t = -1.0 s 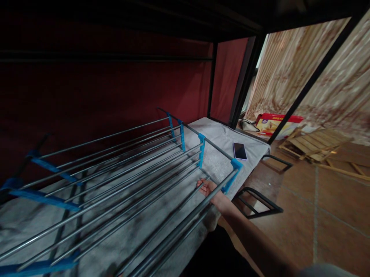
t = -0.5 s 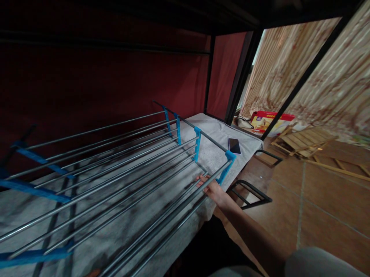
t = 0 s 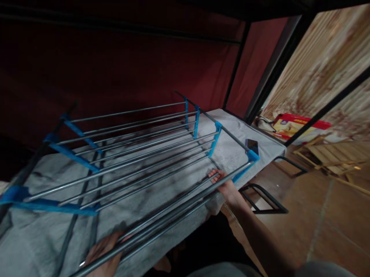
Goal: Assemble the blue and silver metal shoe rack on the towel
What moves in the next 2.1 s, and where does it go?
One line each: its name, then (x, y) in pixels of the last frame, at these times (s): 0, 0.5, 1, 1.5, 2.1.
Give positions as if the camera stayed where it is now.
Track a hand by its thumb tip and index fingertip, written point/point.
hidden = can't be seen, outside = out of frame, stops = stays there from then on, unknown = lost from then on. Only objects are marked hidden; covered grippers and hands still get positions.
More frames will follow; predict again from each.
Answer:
left hand: (121, 246)/(126, 238) (127, 232)/(127, 234) (133, 231)/(134, 227) (133, 232)/(131, 232) (131, 232)/(130, 232)
right hand: (215, 171)/(218, 171) (216, 172)/(216, 170) (221, 171)/(221, 173) (224, 170)/(222, 172) (221, 170)/(219, 171)

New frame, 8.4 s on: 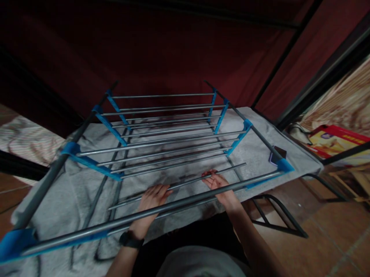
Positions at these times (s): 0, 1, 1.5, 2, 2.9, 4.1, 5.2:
silver metal rod: (184, 183) (182, 183) (180, 182) stops
left hand: (169, 194)/(170, 189) (185, 186)/(187, 182) (187, 184)/(188, 183) (188, 184)/(190, 180) (178, 184)/(178, 185) (172, 189)/(173, 185) (151, 199)/(153, 195)
right hand: (212, 175)/(213, 173) (202, 179)/(204, 179) (200, 178)/(202, 178) (199, 178)/(202, 178) (199, 175)/(201, 176) stops

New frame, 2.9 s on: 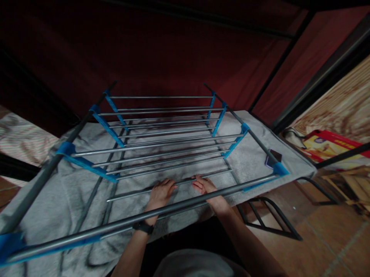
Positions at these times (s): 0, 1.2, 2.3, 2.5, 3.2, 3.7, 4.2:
left hand: (176, 187)/(175, 187) (169, 191)/(171, 188) (148, 201)/(150, 197) (148, 201)/(151, 196) stops

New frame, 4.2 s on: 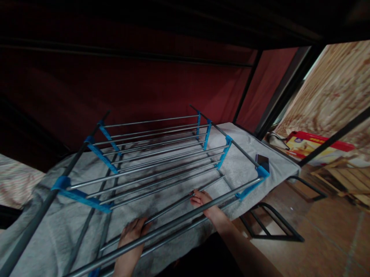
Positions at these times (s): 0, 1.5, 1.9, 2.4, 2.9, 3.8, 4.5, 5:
silver metal rod: (173, 205) (185, 203) (180, 208) stops
left hand: (149, 225)/(149, 222) (134, 233)/(138, 228) (139, 235)/(140, 230) (140, 234)/(141, 228) (139, 234)/(141, 226) (139, 232)/(140, 230) stops
right hand: (195, 192)/(196, 193) (214, 192)/(213, 189) (210, 191)/(210, 191) (215, 189)/(216, 187) (214, 188)/(215, 188) (211, 188)/(211, 188) stops

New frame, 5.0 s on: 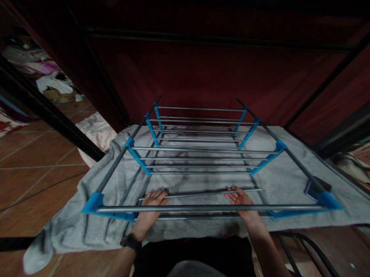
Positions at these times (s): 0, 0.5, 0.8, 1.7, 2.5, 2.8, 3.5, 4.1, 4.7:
left hand: (167, 200)/(169, 198) (168, 200)/(168, 198) (167, 199)/(169, 197) (169, 199)/(170, 197) (170, 195)/(170, 192) (169, 193)/(170, 193) (168, 194)/(169, 193) (167, 193)/(166, 193) (168, 193)/(169, 190)

